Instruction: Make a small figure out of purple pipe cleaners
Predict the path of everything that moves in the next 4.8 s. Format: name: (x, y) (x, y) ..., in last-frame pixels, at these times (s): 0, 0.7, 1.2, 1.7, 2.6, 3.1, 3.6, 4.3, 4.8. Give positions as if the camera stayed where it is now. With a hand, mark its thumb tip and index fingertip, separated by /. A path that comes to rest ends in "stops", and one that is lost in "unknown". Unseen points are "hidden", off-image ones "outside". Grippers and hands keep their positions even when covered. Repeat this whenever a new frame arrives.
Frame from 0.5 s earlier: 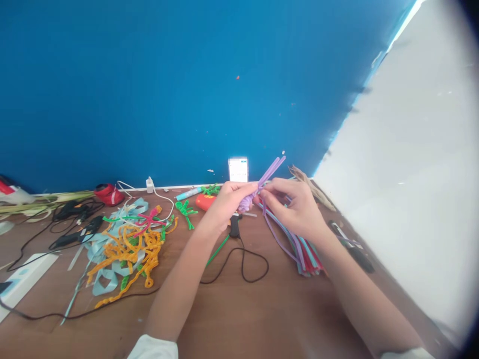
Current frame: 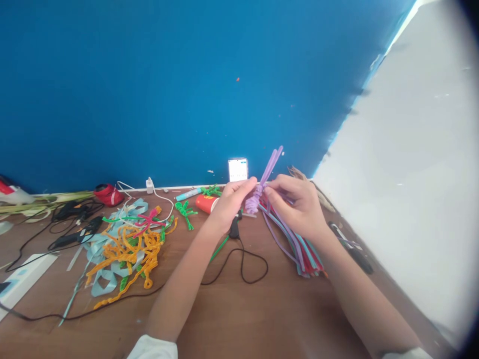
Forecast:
purple pipe cleaner figure: (259, 188) (270, 182) (255, 190) (262, 195) (256, 193) (263, 192) (262, 184) stops
left hand: (258, 179)/(258, 196) (266, 187)/(265, 193) (259, 185)/(249, 203) (262, 192)/(272, 190) (260, 183)/(261, 180) (262, 193)/(269, 186) (264, 187)/(257, 197) (256, 181)/(261, 174) (261, 185)/(260, 187)
right hand: (266, 190)/(266, 199) (266, 188)/(269, 202) (262, 198)/(262, 204) (267, 192)/(269, 204) (262, 191)/(272, 208) (266, 191)/(268, 201) (258, 197)/(269, 212) (268, 187)/(274, 205) (259, 196)/(271, 214)

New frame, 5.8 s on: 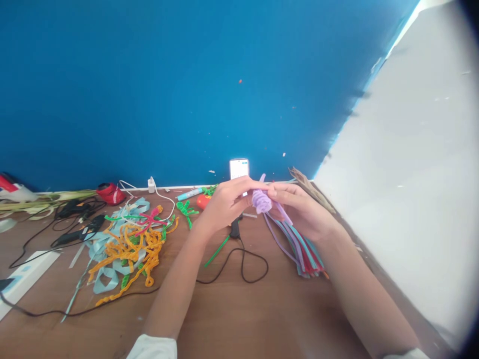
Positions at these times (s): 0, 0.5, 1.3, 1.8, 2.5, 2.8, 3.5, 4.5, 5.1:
purple pipe cleaner figure: (261, 195) (262, 197) (251, 183) (258, 185) (259, 183) (254, 183) (259, 179) (254, 182) (261, 185)
left hand: (260, 195)/(270, 192) (258, 192)/(265, 189) (257, 181)/(253, 197) (256, 186)/(264, 176) (265, 187)/(258, 197) (262, 184)/(253, 195) (259, 183)/(256, 189) (256, 185)/(252, 195) (261, 187)/(261, 193)
right hand: (268, 191)/(271, 204) (268, 190)/(275, 198) (263, 199)/(260, 207) (273, 191)/(275, 192) (267, 190)/(268, 194) (269, 192)/(265, 199) (269, 182)/(272, 197) (263, 191)/(265, 199) (265, 189)/(261, 194)

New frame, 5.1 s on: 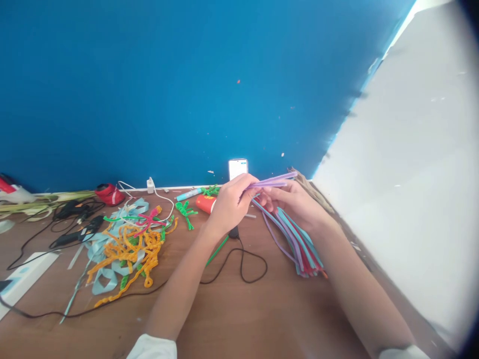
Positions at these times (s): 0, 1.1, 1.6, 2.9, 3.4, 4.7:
right hand: (263, 188)/(260, 194) (265, 197)/(253, 194) (269, 190)/(261, 192) (260, 197)/(266, 192) (260, 194)/(258, 193) (261, 184)/(258, 184)

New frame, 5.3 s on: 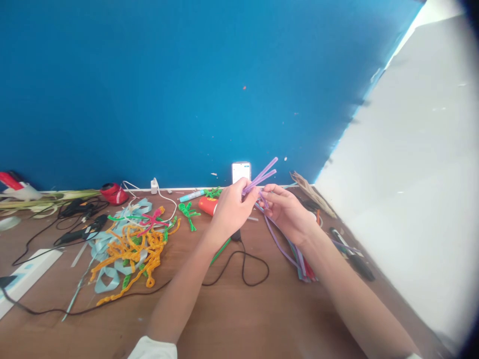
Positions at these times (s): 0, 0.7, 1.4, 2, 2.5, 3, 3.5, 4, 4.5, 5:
right hand: (261, 194)/(264, 191) (263, 190)/(260, 194) (260, 192)/(260, 193) (270, 198)/(258, 198) (266, 189)/(262, 199) (259, 199)/(254, 194) (261, 200)/(259, 201) (263, 198)/(259, 200) (264, 194)/(257, 195) (264, 193)/(260, 194)

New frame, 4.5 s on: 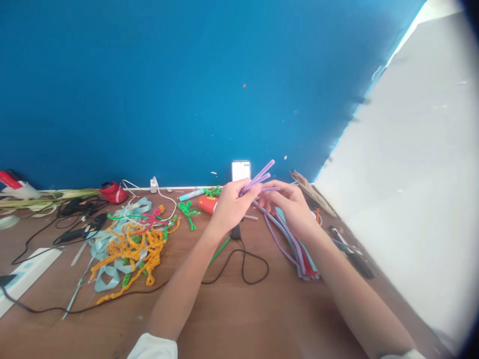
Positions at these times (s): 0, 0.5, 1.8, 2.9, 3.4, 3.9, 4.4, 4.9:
right hand: (263, 193)/(256, 194) (263, 192)/(260, 193) (268, 188)/(268, 201) (267, 199)/(268, 206) (261, 195)/(268, 208) (268, 189)/(266, 195) (262, 197)/(266, 201) (265, 191)/(261, 194)

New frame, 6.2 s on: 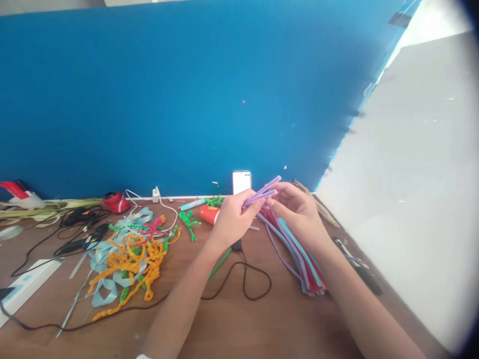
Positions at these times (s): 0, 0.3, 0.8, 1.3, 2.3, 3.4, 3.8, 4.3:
purple pipe cleaner figure: (257, 196) (260, 198) (254, 191) (254, 192) (257, 195) (258, 197) (246, 194) (256, 196)
right hand: (267, 201)/(265, 189) (265, 206)/(263, 189) (268, 203)/(271, 180) (270, 193)/(265, 207) (267, 206)/(272, 218) (269, 197)/(267, 202) (272, 200)/(263, 206) (270, 203)/(271, 203)

